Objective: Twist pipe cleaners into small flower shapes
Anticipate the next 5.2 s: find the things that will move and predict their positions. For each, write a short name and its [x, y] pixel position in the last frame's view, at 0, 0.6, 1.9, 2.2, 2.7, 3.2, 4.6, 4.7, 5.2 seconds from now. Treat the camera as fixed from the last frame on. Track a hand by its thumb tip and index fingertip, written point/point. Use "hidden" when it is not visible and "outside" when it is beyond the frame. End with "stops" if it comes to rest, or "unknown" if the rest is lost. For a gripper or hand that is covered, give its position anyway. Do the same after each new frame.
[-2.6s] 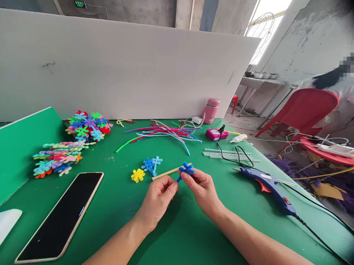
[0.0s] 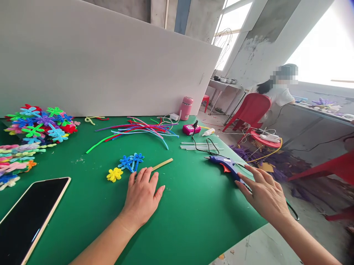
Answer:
red pipe cleaner: hidden hidden hidden hidden hidden hidden [130, 122] [133, 121] [180, 50]
red pipe cleaner: hidden hidden hidden hidden hidden [149, 113] [133, 120] [138, 114] [179, 76]
pink pipe cleaner: [145, 124] [145, 124] [140, 119] [141, 118] [137, 117] [149, 116] [152, 121] stops
left hand: [161, 184]/[159, 175] [160, 185]/[159, 175] [169, 188]/[161, 176] [156, 174]/[159, 169] unknown
right hand: [239, 181]/[238, 175] [205, 176]/[200, 171] [151, 134]/[149, 135] [152, 132]/[151, 133] [140, 122]/[138, 121] [146, 107]/[145, 110] [142, 120]/[142, 122] [144, 113]/[144, 116] [173, 62]/[170, 65]

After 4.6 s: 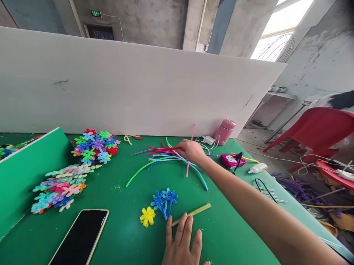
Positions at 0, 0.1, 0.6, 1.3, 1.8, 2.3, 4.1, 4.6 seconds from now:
red pipe cleaner: [166, 149] [169, 150] [248, 86] [168, 178] [140, 211] [139, 199] stops
red pipe cleaner: [169, 148] [175, 143] [238, 115] [179, 225] [124, 214] [120, 209] stops
pink pipe cleaner: [190, 150] [190, 150] [190, 150] [190, 150] [190, 156] [191, 152] [172, 130] [172, 132]
bunch of multicolored pipe cleaners: [169, 157] [169, 157] [169, 157] [169, 157] [169, 157] [169, 157] [177, 149] [175, 155]
left hand: [212, 259]/[200, 234] [212, 260]/[200, 233] [206, 259]/[204, 235] [200, 250]/[198, 238] [162, 217]/[169, 218] [159, 213]/[167, 215] [159, 210]/[166, 214] [157, 209]/[166, 214]
right hand: [178, 150]/[178, 151] [182, 144]/[181, 144] [233, 99]/[227, 101] [164, 196]/[161, 205] [188, 159]/[189, 154] [189, 144]/[188, 145] [169, 137]/[173, 143] [171, 139]/[176, 143]

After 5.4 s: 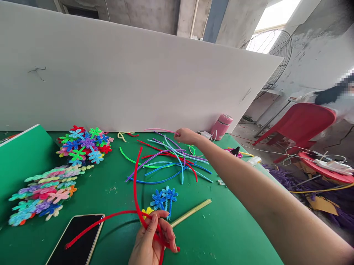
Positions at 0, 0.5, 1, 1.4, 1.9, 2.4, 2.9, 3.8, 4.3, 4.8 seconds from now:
pink pipe cleaner: [166, 131] [170, 142] [180, 131] [189, 145] [186, 137] [176, 140] [165, 143] [172, 154] [168, 154] [176, 144]
bunch of multicolored pipe cleaners: [170, 158] [169, 159] [172, 156] [175, 159] [175, 157] [173, 157] [172, 157] [168, 159] [165, 155] [165, 148]
right hand: [174, 141]/[175, 139] [177, 150]/[177, 148] [190, 146]/[187, 144] [197, 155]/[197, 156] [192, 144]/[195, 150] [178, 146]/[184, 150] [173, 148]/[175, 147] [171, 172]/[173, 146] [176, 163]/[170, 152] [182, 159]/[177, 150]

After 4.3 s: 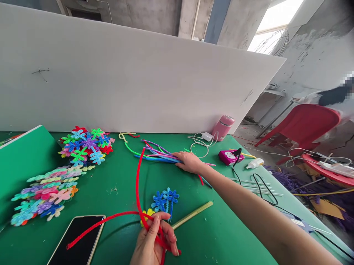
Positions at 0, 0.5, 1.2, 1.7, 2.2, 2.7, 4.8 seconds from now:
red pipe cleaner: [138, 202] [138, 202] [203, 239] [211, 242] [170, 233] [158, 223] [186, 228]
red pipe cleaner: [119, 214] [119, 217] [202, 238] [260, 254] [254, 201] [248, 200] [237, 222]
pink pipe cleaner: [169, 155] [177, 146] stops
bunch of multicolored pipe cleaners: [166, 156] [166, 149] [176, 156] stops
left hand: [160, 214]/[169, 218] [160, 216]/[168, 218] [222, 254]/outside [227, 257]/[235, 262] [182, 240]/[198, 246] [176, 242]/[193, 242] outside
right hand: [177, 164]/[172, 153] [184, 161]/[178, 151] [217, 247]/[201, 247] [232, 216]/[229, 231] [246, 193]/[234, 188] [233, 196]/[224, 191] unknown

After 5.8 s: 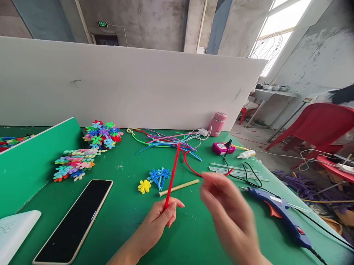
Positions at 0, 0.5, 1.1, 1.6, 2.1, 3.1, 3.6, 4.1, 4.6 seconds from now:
red pipe cleaner: [172, 180] [193, 178] [193, 195] [197, 171] [199, 180] [180, 165] [190, 167] [192, 176] [191, 177]
left hand: [176, 201]/[184, 210] [179, 208]/[185, 207] [162, 198]/[167, 181] [172, 198]/[176, 204] [192, 220]/[196, 236] [178, 199]/[181, 208] [182, 205]/[181, 216] [180, 204]/[182, 214] [185, 209]/[182, 219]
right hand: [199, 212]/[196, 199] [190, 185]/[184, 189] [189, 190]/[185, 201] [202, 172]/[197, 173] [203, 181]/[197, 176] [182, 194]/[175, 197] [183, 196]/[181, 199] [186, 190]/[186, 193] [186, 190]/[185, 193]

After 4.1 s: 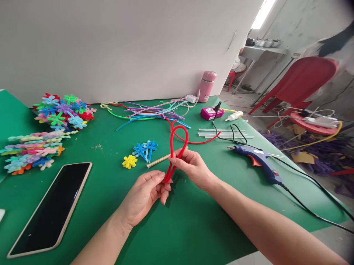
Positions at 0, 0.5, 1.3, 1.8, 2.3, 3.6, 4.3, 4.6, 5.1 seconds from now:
red pipe cleaner: [177, 144] [177, 145] [183, 158] [185, 159] [192, 168] [186, 160] [193, 167] [194, 181] [167, 200]
left hand: [166, 174]/[169, 182] [172, 177]/[170, 187] [174, 185]/[170, 196] [175, 186]/[170, 196] [189, 200]/[183, 213] [184, 185]/[178, 199] [192, 193]/[184, 206] [172, 170]/[185, 177] [171, 167]/[179, 176]
right hand: [171, 158]/[172, 162] [171, 159]/[171, 162] [195, 135]/[196, 125] [195, 134]/[197, 126] [195, 135]/[196, 130] [186, 139]/[184, 146] [195, 132]/[194, 141] [188, 138]/[188, 148] [169, 159]/[167, 169]

